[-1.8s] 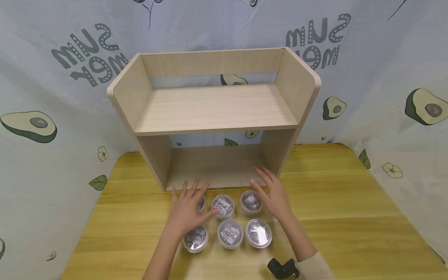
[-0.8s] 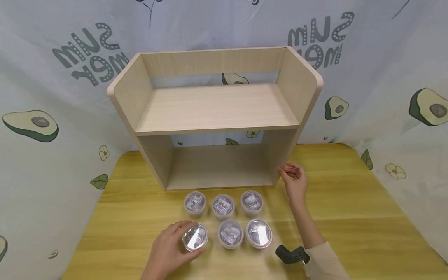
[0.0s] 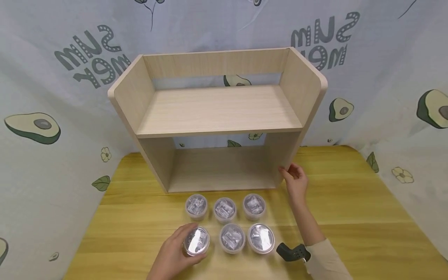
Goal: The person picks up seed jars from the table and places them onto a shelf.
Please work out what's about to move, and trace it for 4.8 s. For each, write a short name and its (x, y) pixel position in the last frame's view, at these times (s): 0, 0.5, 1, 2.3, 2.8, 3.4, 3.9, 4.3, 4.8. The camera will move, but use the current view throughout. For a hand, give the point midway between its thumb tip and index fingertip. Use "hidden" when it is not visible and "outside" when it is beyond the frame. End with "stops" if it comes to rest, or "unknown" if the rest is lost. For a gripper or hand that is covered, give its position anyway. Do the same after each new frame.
clear seed jar with orange label: (197, 241) (197, 241) (197, 240) (199, 240) (199, 235) (195, 225) (191, 219) (189, 212) (189, 200)
left hand: (210, 242) (209, 242) (209, 243) (212, 242) (212, 236) (209, 225) (204, 219) (203, 214) (203, 199)

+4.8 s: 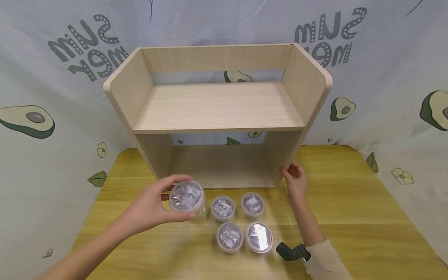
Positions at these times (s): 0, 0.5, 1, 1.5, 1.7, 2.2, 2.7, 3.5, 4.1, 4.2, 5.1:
clear seed jar with orange label: (188, 199) (188, 188) (182, 169) (174, 151) (176, 147) (168, 122) (163, 111) (166, 106) stops
left hand: (202, 199) (201, 187) (194, 167) (187, 146) (188, 141) (179, 113) (175, 100) (179, 93) (177, 91) (176, 89) (161, 84)

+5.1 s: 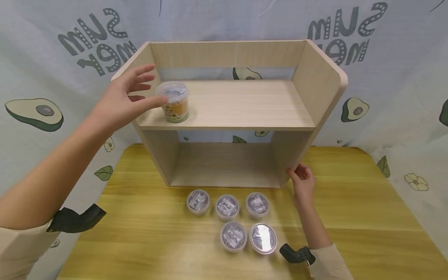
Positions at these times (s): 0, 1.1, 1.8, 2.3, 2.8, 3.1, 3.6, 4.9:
left hand: (169, 81) (214, 165) (237, 206) (250, 235) (252, 238) (258, 248) (251, 250) (250, 248)

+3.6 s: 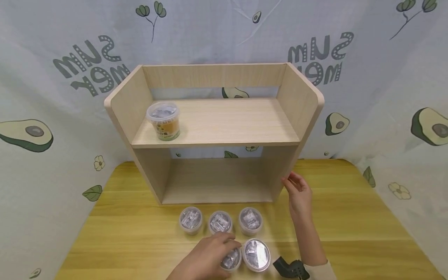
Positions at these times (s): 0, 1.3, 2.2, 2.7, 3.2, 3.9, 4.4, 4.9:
clear seed jar with orange label: (228, 256) (228, 256) (229, 257) (227, 255) (226, 253) (227, 245) (227, 236) (226, 226)
left hand: (244, 264) (243, 262) (244, 263) (242, 260) (241, 257) (242, 250) (242, 243) (243, 232)

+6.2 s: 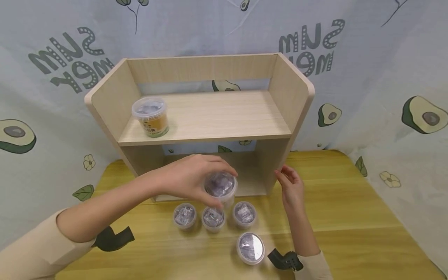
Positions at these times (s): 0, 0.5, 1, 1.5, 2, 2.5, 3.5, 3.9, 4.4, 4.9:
clear seed jar with orange label: (221, 187) (219, 161) (215, 130) (205, 110) (200, 111) stops
left hand: (237, 194) (237, 163) (232, 129) (222, 105) (218, 105) (215, 108) (220, 96) (223, 96) (224, 110) (236, 140)

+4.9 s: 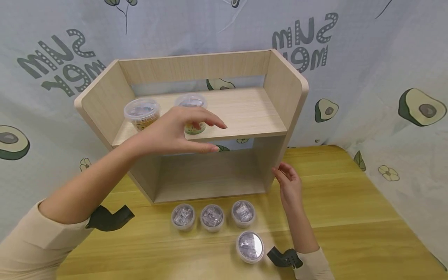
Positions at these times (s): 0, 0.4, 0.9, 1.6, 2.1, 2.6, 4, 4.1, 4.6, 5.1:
left hand: (228, 140) (238, 160) (240, 176) (242, 195) (243, 202) (244, 207) (268, 242) (268, 243) (269, 251) (270, 256)

